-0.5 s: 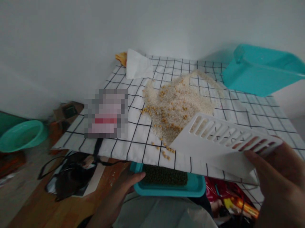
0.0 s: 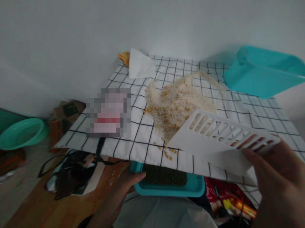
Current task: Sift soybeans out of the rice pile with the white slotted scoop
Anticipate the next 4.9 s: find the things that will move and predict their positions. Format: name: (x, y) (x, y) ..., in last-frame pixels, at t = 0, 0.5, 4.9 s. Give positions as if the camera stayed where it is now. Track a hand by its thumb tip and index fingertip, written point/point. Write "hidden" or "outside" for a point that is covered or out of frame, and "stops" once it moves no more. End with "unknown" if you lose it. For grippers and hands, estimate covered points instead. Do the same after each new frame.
white slotted scoop: (221, 142) (217, 141) (213, 136)
right hand: (243, 149)/(248, 137) (238, 146)/(241, 138) (233, 142)/(233, 138)

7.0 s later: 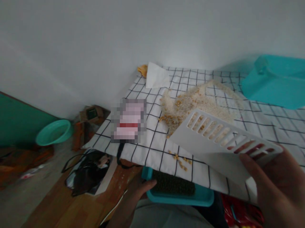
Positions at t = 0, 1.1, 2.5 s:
white slotted scoop: (222, 143) (225, 150) (217, 149)
teal container of mung beans: (177, 188) (177, 188) (170, 186)
left hand: (155, 179)/(154, 171) (154, 179)/(154, 171) (151, 177)/(148, 171)
right hand: (243, 152)/(243, 149) (245, 164)/(249, 157) (237, 161)/(238, 152)

